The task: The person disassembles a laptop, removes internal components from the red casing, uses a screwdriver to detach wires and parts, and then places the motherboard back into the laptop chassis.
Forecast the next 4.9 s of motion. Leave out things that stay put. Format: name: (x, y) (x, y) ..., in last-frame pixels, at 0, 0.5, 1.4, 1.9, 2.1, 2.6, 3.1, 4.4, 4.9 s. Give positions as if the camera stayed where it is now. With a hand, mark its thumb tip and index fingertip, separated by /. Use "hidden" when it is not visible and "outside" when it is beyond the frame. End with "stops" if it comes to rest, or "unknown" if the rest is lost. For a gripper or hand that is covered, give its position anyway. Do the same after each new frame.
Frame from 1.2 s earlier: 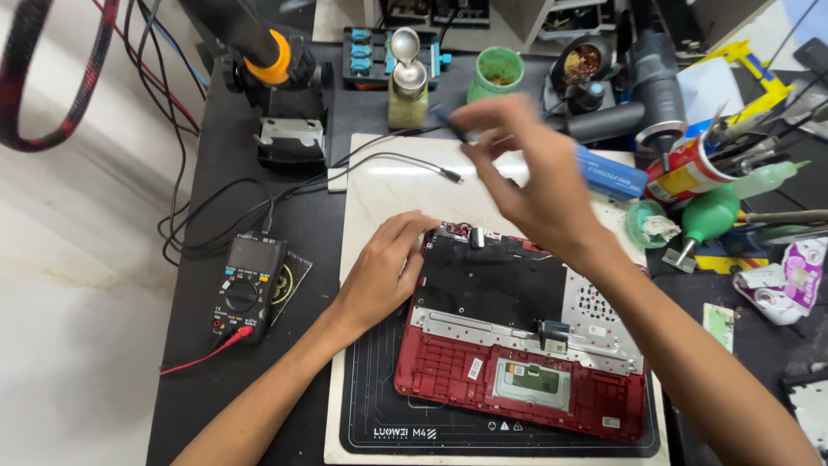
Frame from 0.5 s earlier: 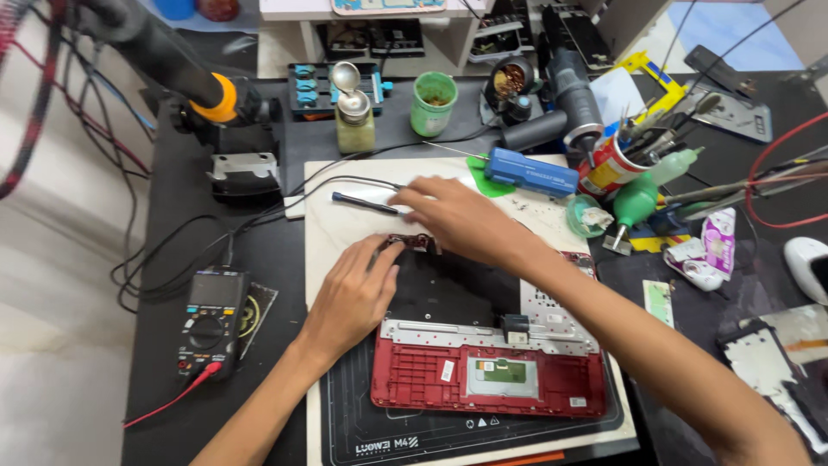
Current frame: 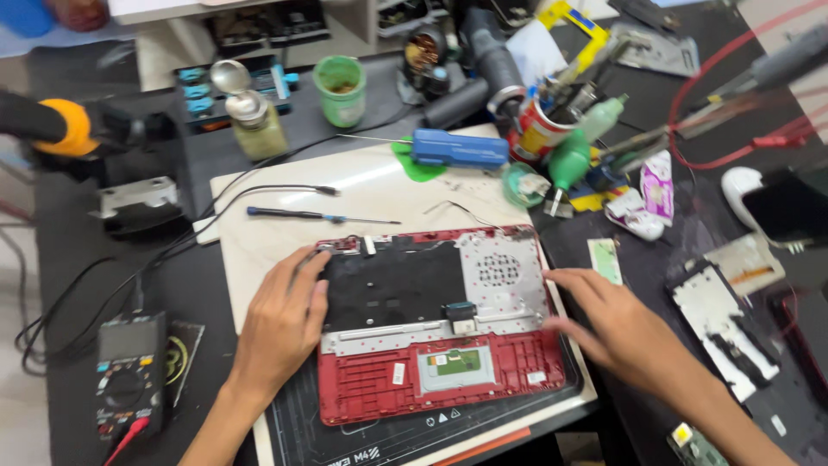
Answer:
green laptop motherboard: (702, 452) (702, 452) outside (637, 432) (626, 350) (435, 255) (398, 267) (403, 277) (398, 274)
left hand: (323, 285)/(322, 255) (317, 261)/(324, 235) (619, 383)/(637, 362) (640, 415)/(635, 395) (564, 331)/(569, 302) (354, 282)/(353, 254) (316, 290)/(316, 257) (329, 292)/(325, 258) (326, 292)/(321, 258)
right hand: (550, 328)/(550, 278) (554, 403)/(569, 320) outside/(703, 409) outside/(668, 380) (675, 422)/(746, 330) (512, 261)/(517, 209) (462, 260)/(464, 216) (471, 268)/(465, 234) (467, 264)/(462, 227)

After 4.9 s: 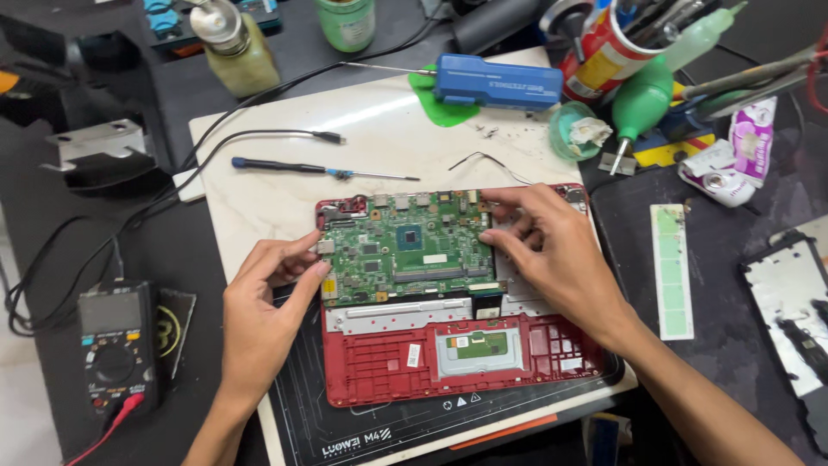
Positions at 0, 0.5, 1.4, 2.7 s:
left hand: (323, 268)/(317, 229) (325, 272)/(319, 237) (362, 207)/(366, 206) (374, 285)/(384, 246)
right hand: (487, 240)/(483, 194) (489, 242)/(486, 204) (492, 250)/(490, 211) (504, 240)/(478, 209)

